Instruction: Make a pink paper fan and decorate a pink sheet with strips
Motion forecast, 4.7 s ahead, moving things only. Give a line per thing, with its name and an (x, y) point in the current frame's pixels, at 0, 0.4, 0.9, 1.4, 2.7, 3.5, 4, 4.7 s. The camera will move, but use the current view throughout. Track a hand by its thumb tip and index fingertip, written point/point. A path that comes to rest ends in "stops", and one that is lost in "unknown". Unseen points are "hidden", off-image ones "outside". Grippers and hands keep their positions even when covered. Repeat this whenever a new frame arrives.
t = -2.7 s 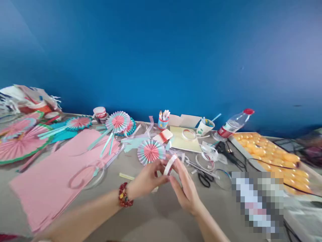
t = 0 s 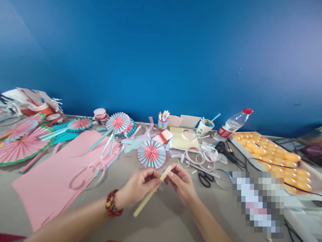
yellow paper stick: (152, 192) (156, 185) (177, 186) (169, 181) (179, 176) (175, 177) (167, 185) (169, 193)
pink, blue and lilac pleated paper fan: (151, 154) (151, 154) (153, 154) (155, 158) (155, 163) (157, 161) stops
left hand: (162, 178)/(159, 183) (156, 172)/(155, 175) (143, 164)/(144, 161) (146, 168)/(147, 171) (140, 163)/(139, 168) (147, 165)/(148, 167) (157, 175)/(159, 173) (153, 173)/(154, 176)
right hand: (169, 172)/(168, 171) (170, 172)/(167, 171) (168, 165)/(164, 169) (160, 175)/(161, 176) (172, 172)/(171, 171) (167, 172)/(169, 174) (160, 180)/(160, 187) (160, 177)/(159, 185)

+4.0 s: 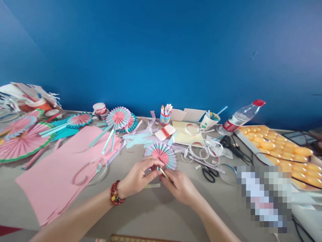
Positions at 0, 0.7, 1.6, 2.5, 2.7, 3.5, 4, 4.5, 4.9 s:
yellow paper stick: (171, 182) (174, 191) (166, 180) (170, 192) (169, 192) (171, 189) (168, 186) (151, 196) (148, 191)
left hand: (160, 171)/(162, 169) (156, 169)/(157, 172) (156, 167)/(158, 170) (156, 167)/(155, 168) (159, 167)/(157, 165) (157, 166)/(159, 168) (161, 172)/(158, 173) (164, 177)/(160, 180) (158, 175)/(158, 178)
right hand: (163, 176)/(164, 183) (163, 173)/(163, 181) (164, 176)/(157, 167) (163, 176)/(158, 172) (161, 176)/(160, 176) (162, 173)/(162, 178) (163, 172)/(163, 180) (165, 172)/(166, 170) (166, 174)/(161, 171)

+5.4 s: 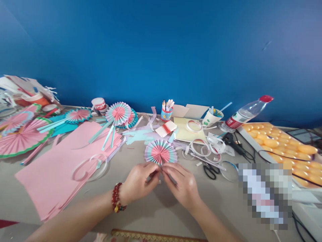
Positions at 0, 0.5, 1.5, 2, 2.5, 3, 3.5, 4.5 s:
yellow paper stick: (152, 178) (153, 178) (152, 178) (153, 178) (153, 178) (148, 177) (158, 182) (177, 172)
left hand: (156, 174)/(158, 178) (157, 175)/(158, 178) (156, 175)/(157, 178) (156, 175)/(158, 178) (156, 176)/(157, 179) (156, 163)/(156, 167) (160, 160)/(157, 162) (172, 168)/(168, 169)
right hand: (167, 172)/(160, 171) (167, 173)/(161, 172) (167, 172)/(161, 172) (167, 172)/(161, 172) (168, 173)/(165, 177) (198, 160)/(194, 159) (195, 160)/(190, 163) (173, 172)/(170, 170)

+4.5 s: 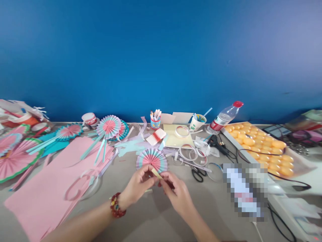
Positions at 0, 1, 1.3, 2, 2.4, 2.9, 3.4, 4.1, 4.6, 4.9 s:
yellow paper stick: (164, 180) (171, 188) (171, 189) (176, 193) stops
pink, blue and lilac pleated paper fan: (152, 163) (152, 164) (152, 163) (151, 172) stops
left hand: (159, 178)/(156, 178) (148, 170)/(154, 170) (153, 172)/(154, 173) (160, 178)/(158, 179) stops
right hand: (161, 180)/(159, 179) (168, 184)/(164, 185) (169, 185)/(166, 187) (173, 188)/(169, 189) (171, 187)/(167, 188) stops

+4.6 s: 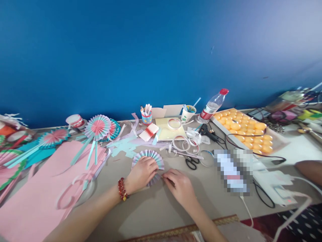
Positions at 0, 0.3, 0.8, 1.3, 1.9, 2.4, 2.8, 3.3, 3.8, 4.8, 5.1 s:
yellow paper stick: (139, 190) (139, 190) (139, 190) (139, 190) (125, 195) (145, 192) (143, 193) (140, 195) (139, 195) (144, 187) (142, 194)
left hand: (157, 171)/(156, 172) (157, 172)/(157, 173) (157, 172)/(156, 174) (155, 169)/(156, 170) (134, 192)/(135, 197) (149, 178)/(147, 180) (153, 176)/(152, 178) (150, 176)/(152, 178) (151, 177)/(152, 179) (149, 180)/(153, 182) (152, 180)/(152, 184)
right hand: (166, 178)/(163, 180) (166, 177)/(163, 180) (165, 178)/(163, 179) (164, 174)/(162, 177) (183, 165)/(180, 165) (156, 183)/(155, 184) (160, 175)/(159, 175) (158, 174)/(154, 173) (159, 176)/(155, 175) (157, 175)/(156, 173) (156, 174)/(159, 177)

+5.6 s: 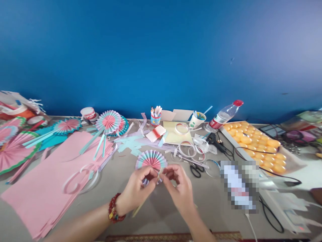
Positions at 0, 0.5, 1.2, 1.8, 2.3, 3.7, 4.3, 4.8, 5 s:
yellow paper stick: (148, 192) (148, 187) (149, 186) (149, 186) (151, 185) (187, 184) (177, 192) stops
pink, blue and lilac pleated paper fan: (151, 167) (151, 167) (151, 167) (151, 167) (151, 167) (147, 176) stops
right hand: (164, 175)/(165, 172) (163, 179)/(157, 177) (164, 180)/(157, 179) (163, 179)/(157, 179) (195, 166)/(196, 173) (183, 185)/(179, 185) (171, 191)/(168, 190) (172, 190)/(170, 192) (172, 188)/(172, 191)

